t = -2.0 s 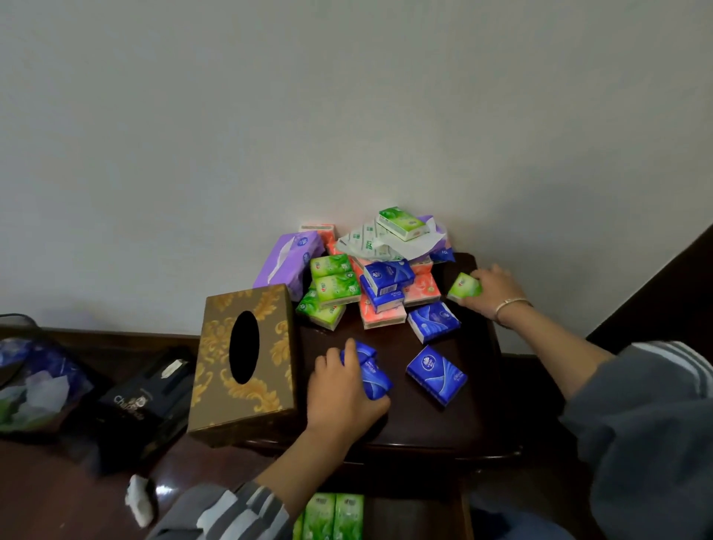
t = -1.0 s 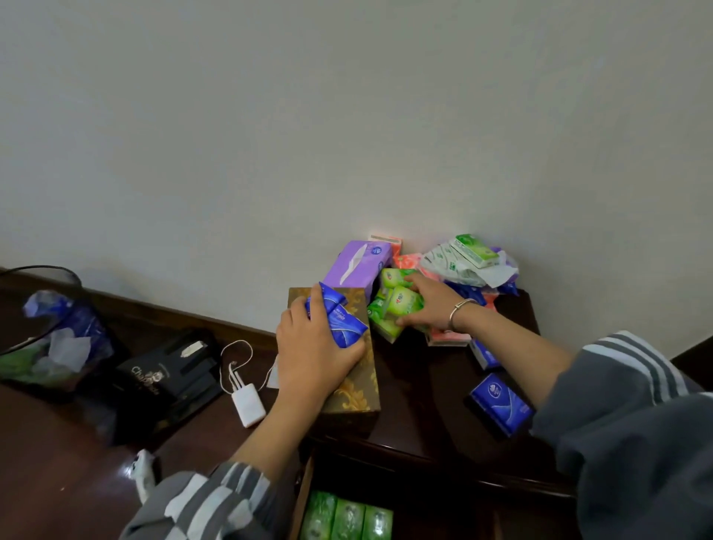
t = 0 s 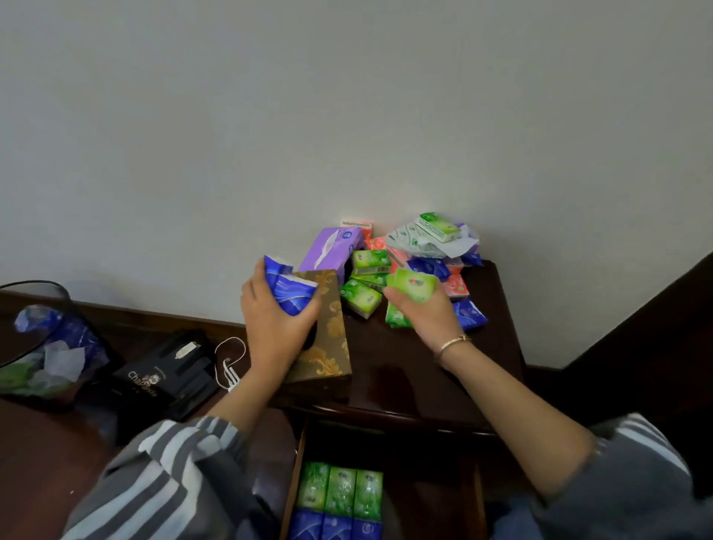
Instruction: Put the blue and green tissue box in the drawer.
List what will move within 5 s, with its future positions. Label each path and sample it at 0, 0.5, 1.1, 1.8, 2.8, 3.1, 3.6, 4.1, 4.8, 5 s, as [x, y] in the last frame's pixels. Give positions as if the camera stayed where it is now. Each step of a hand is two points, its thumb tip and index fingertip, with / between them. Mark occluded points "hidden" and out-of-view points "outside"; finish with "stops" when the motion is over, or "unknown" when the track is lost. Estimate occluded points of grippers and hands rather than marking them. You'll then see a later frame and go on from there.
pair of blue tissue packs: [289, 286] outside [414, 524] outside outside outside stops
green tissue pack: [413, 285] [500, 525] [519, 503] [517, 502] [510, 504] [500, 509] [418, 484] [407, 495] [424, 491] [419, 500]
green tissue pack: [399, 311] [459, 511] [482, 490] [481, 487] [479, 492] [470, 500] [403, 488] [391, 494] stops
left hand: [319, 291]/[263, 260] outside/[342, 484] outside/[404, 497] [410, 525]/[410, 516] [424, 529]/[424, 516] [420, 529]/[427, 493] [311, 489]/[292, 472] [315, 484]/[301, 474] stops
right hand: [383, 291]/[403, 282] [483, 498]/[465, 506] [509, 481]/[495, 469] [507, 479]/[498, 468] [502, 483]/[492, 470] [489, 486]/[481, 481] [402, 470]/[409, 474] [391, 494]/[401, 493] [424, 479]/[432, 462] [417, 500]/[422, 477]

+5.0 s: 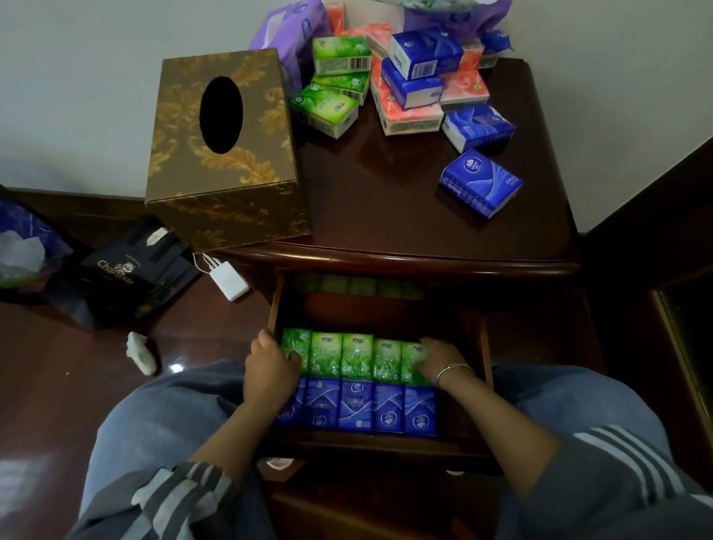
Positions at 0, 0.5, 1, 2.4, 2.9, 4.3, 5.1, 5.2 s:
pair of blue tissue packs: [420, 67] [420, 67] [420, 67] [426, 80] outside [194, 5] [309, 365] [303, 365]
pair of green tissue packs: [330, 104] [330, 104] [330, 104] [330, 104] [330, 104] [337, 126] [451, 396] [426, 380]
left hand: [292, 353]/[275, 340] [292, 355]/[269, 338] [373, 348]/[373, 305] [443, 78]/[404, 91] outside [215, 13]/outside [311, 355]/[302, 346] [305, 351]/[296, 350]
right hand: [413, 362]/[420, 341] [396, 342]/[394, 329] [496, 331]/[475, 309] [473, 172]/[481, 151] [395, 101]/[397, 67] [343, 145]/[348, 107] [424, 400]/[428, 398] [402, 385]/[415, 381]

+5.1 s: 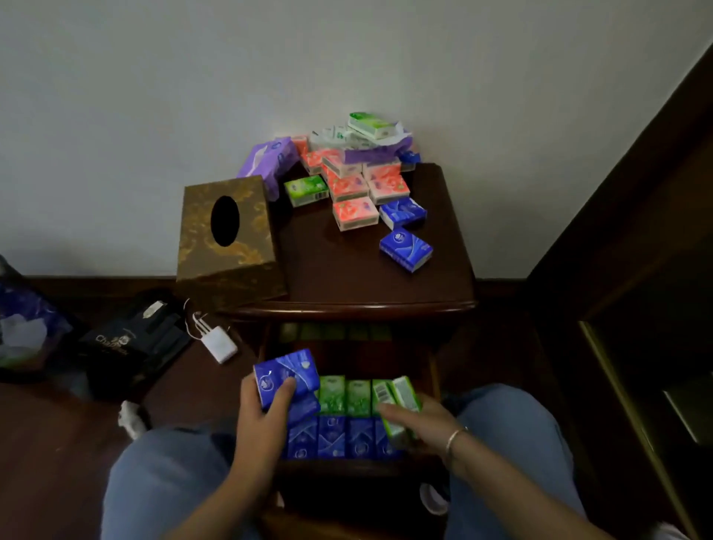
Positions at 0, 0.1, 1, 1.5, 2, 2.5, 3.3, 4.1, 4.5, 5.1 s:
pair of blue tissue packs: [287, 384] [284, 392] [283, 379] [288, 382] [331, 397] [383, 430] [387, 434] [382, 436] [376, 429] [376, 429]
pair of green tissue packs: [397, 405] [383, 401] [360, 388] [374, 395] [374, 396] [374, 396] [374, 396] [380, 387] [378, 387] [375, 393]
left hand: [289, 379]/[282, 372] [286, 382]/[279, 382] [285, 369]/[276, 372] [289, 371]/[280, 373] [340, 389]/[332, 382] [364, 416]/[358, 404] [369, 392]/[368, 375] [380, 379]/[374, 358] [368, 387]/[369, 367] [363, 390]/[363, 365]
right hand: [377, 410]/[381, 410] [364, 405]/[376, 404] [354, 391]/[369, 383] [378, 391]/[400, 389] [342, 379]/[345, 377] [401, 411]/[395, 399] [412, 427]/[401, 403] [396, 440]/[403, 406] [390, 388]/[397, 364] [393, 375]/[376, 392]

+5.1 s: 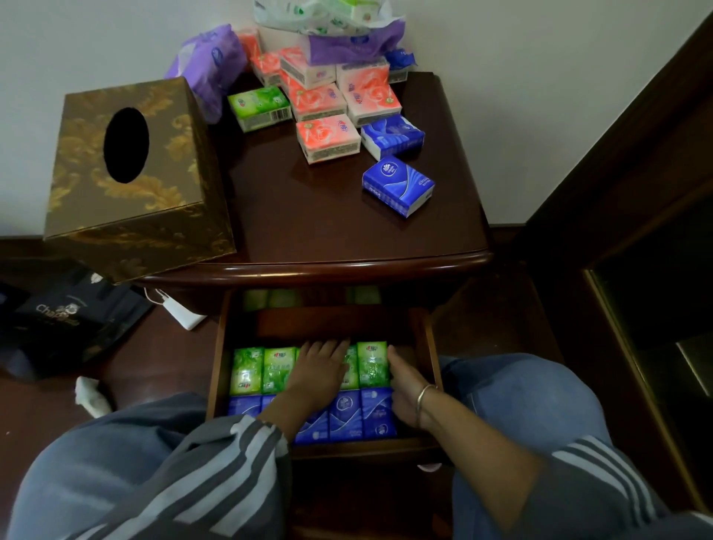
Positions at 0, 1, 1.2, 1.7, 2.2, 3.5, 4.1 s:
blue tissue pack: [398, 185] [391, 174] [441, 186] [446, 197] [452, 203] [139, 80] [134, 77]
blue tissue pack: [392, 137] [392, 137] [392, 137] [405, 160] [385, 181] [155, 56] [153, 62]
green tissue pack: [362, 8] [362, 8] [362, 8] [362, 8] [362, 8] [341, 4] [213, 8]
left hand: [347, 360]/[346, 332] [318, 179]/[326, 165] [365, 126]/[362, 118] [406, 156]/[395, 145] [387, 196]/[369, 188] [125, 48]/[145, 53] [109, 37]/[142, 54]
right hand: [381, 343]/[362, 361] [360, 217]/[366, 193] [442, 223]/[432, 204] [455, 197]/[447, 188] [447, 205]/[468, 184] outside [190, 20]/[219, 4]

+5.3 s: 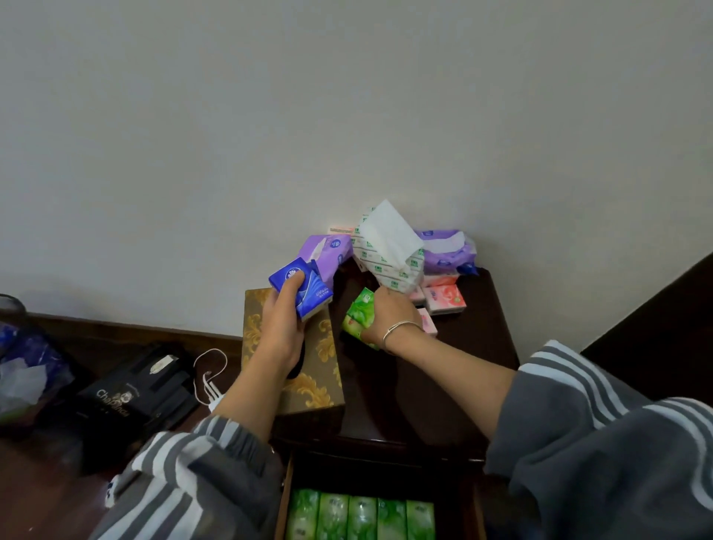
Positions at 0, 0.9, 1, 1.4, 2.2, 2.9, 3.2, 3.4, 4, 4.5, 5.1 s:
blue tissue pack: [300, 286] outside outside outside outside outside outside outside outside outside outside
blue tissue pack: [315, 281] outside outside hidden hidden hidden hidden hidden hidden hidden hidden
green tissue pack: [362, 308] [546, 535] [539, 530] [588, 529] [581, 534] [577, 534] stops
green tissue pack: [359, 328] [514, 510] [509, 506] [557, 498] [550, 506] [545, 507] stops
left hand: [301, 275]/[302, 273] outside outside outside/[455, 523] outside outside/[452, 539] outside/[451, 533] outside/[446, 538] outside/[467, 528] outside/[460, 533] outside
right hand: [351, 325]/[380, 297] [535, 536]/[518, 513] [533, 531]/[512, 507] [583, 523]/[561, 495] [576, 527]/[553, 500] [570, 527]/[549, 504] stops

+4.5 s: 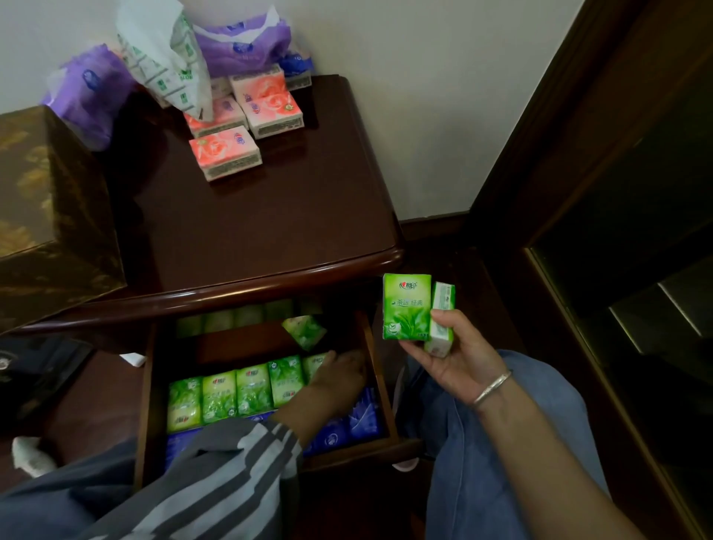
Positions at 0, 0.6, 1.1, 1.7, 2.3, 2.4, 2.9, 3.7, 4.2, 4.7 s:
green tissue pack: [441, 318] [440, 318] [441, 317] [446, 317] [448, 324] [451, 335] [396, 359] [414, 347] [406, 348] [344, 362]
green tissue pack: [407, 307] [405, 306] [407, 306] [411, 306] [412, 313] [414, 326] [350, 356] [354, 366] [354, 368] hidden
left hand: [347, 391]/[364, 369] [363, 408]/[363, 376] [337, 355]/[327, 323] [334, 346]/[310, 313] [330, 391]/[319, 341] [327, 392]/[320, 342] [343, 355]/[347, 356] [353, 363]/[341, 329] [340, 375]/[338, 339] [301, 382]/[296, 344]
right hand: [428, 315]/[412, 301] [427, 315]/[411, 302] [428, 314]/[413, 301] [433, 313]/[414, 300] [435, 321]/[415, 306] [436, 332]/[416, 316] [372, 357]/[374, 348] [391, 336]/[400, 332] [381, 340]/[395, 334] [344, 356]/[360, 336]

